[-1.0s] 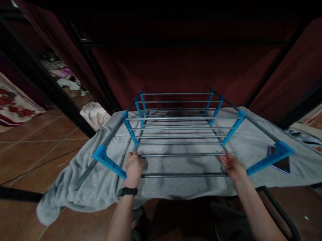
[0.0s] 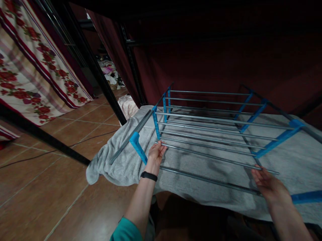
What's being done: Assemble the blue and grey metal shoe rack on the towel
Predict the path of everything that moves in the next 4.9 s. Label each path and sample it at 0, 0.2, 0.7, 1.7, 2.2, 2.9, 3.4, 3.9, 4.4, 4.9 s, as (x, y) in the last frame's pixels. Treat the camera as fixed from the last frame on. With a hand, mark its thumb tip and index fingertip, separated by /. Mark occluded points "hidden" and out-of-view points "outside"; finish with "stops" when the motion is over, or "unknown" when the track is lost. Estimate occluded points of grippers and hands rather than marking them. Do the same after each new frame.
grey metal rod: (207, 157) (207, 157) (206, 155) (203, 153) (202, 152) (202, 151) (203, 152) (204, 154) (208, 156) (208, 157)
left hand: (161, 142)/(160, 142) (161, 144)/(159, 143) (165, 146)/(163, 145) (167, 146)/(167, 144) (167, 146)/(168, 144) (168, 146)/(167, 145) (170, 147)/(169, 145) (174, 149)/(172, 147) (173, 148)/(172, 147) (169, 146)/(169, 146)
right hand: (260, 172)/(263, 169) (261, 172)/(263, 170) (256, 169)/(261, 169) (257, 164)/(263, 166) (257, 165)/(262, 166) (255, 164)/(261, 166) (254, 165)/(261, 167) (252, 167)/(257, 166) (252, 169)/(254, 167) (252, 170)/(255, 167)

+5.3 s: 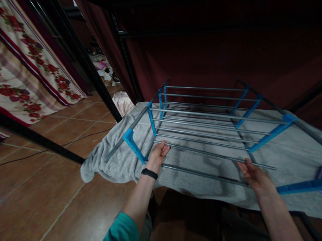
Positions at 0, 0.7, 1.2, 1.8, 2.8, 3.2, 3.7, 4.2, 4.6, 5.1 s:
grey metal rod: (204, 153) (203, 151) (201, 151) (200, 151) (196, 149) (195, 148) (194, 149) (196, 147) (192, 144) (190, 141)
left hand: (165, 142)/(164, 142) (164, 142)/(163, 141) (168, 144)/(166, 143) (167, 144)/(166, 144) (166, 143)/(165, 142) (168, 145)/(168, 143) (170, 146)/(169, 143) (176, 143)/(173, 143) (182, 140)/(180, 139) (189, 140)/(186, 137)
right hand: (245, 164)/(248, 161) (243, 163)/(245, 161) (241, 161)/(244, 158) (242, 162)/(245, 160) (247, 160)/(255, 159) (246, 160)/(253, 158) (249, 159)/(252, 159) (250, 164)/(256, 164) (251, 168)/(256, 166) (241, 165)/(244, 163)

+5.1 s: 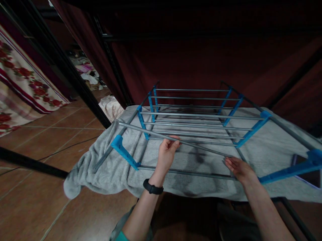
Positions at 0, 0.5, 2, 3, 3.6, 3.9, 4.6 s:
grey metal rod: (182, 142) (173, 139) (191, 134) (183, 146) (185, 150) (188, 150) (192, 155)
left hand: (180, 142)/(178, 139) (183, 143)/(181, 141) (173, 144)/(177, 139) (166, 149)/(171, 147) (169, 150)/(171, 149) (169, 152)/(171, 150) (171, 154)/(173, 156)
right hand: (231, 160)/(233, 158) (213, 158)/(213, 156) (215, 156)/(213, 153) (226, 153)/(224, 150) (231, 151)/(233, 155) (231, 153)/(236, 156) (234, 158)/(236, 157)

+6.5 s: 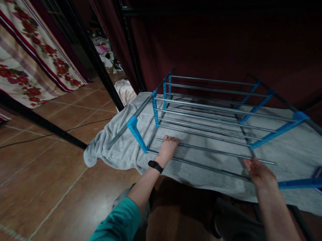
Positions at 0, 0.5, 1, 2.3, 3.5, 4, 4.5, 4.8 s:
grey metal rod: (205, 149) (207, 147) (205, 144) (201, 143) (201, 143) (200, 143) (205, 144) (206, 145)
left hand: (174, 145)/(176, 146) (165, 140)/(164, 138) (163, 135)/(160, 132) (161, 135)/(162, 132) (167, 135)/(168, 133) stops
right hand: (251, 162)/(258, 161) (252, 157)/(257, 161) (252, 154)/(257, 161) (251, 155)/(257, 157) (245, 153)/(252, 156) (244, 152)/(251, 156) (251, 154)/(256, 159) (252, 158)/(255, 159)

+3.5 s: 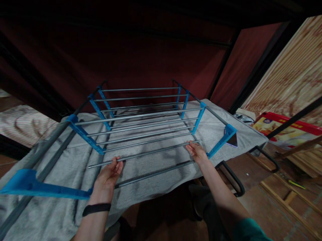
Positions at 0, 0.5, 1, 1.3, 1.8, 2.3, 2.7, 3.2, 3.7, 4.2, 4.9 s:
left hand: (117, 161)/(116, 159) (118, 161)/(116, 160) (116, 161)/(116, 160) (114, 161)/(113, 161) (116, 159)/(112, 164) (112, 161)/(111, 162) (111, 160)/(110, 164) (106, 163)/(109, 163) (109, 161)/(109, 163) (119, 160)/(116, 163) (113, 160)/(110, 164)

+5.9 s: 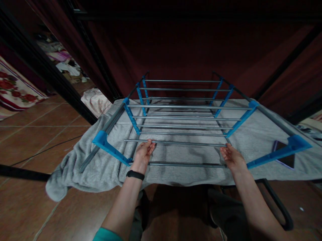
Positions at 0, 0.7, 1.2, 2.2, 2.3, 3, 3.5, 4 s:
grey metal rod: (177, 143) (180, 143) (180, 142) (165, 133) (162, 133) (161, 130) (177, 124) (182, 138)
left hand: (151, 142)/(148, 143) (155, 141)/(151, 143) (156, 138)/(152, 140) (176, 136)/(173, 135) (177, 136)/(173, 135) (176, 139)/(176, 135) (169, 139)/(169, 135) (162, 143)/(166, 141)
right hand: (227, 146)/(228, 146) (223, 147)/(224, 145) (225, 148)/(230, 146) (212, 149)/(212, 145) (209, 148)/(208, 145) (197, 151)/(195, 147) (205, 147)/(204, 145) (210, 146)/(209, 144)

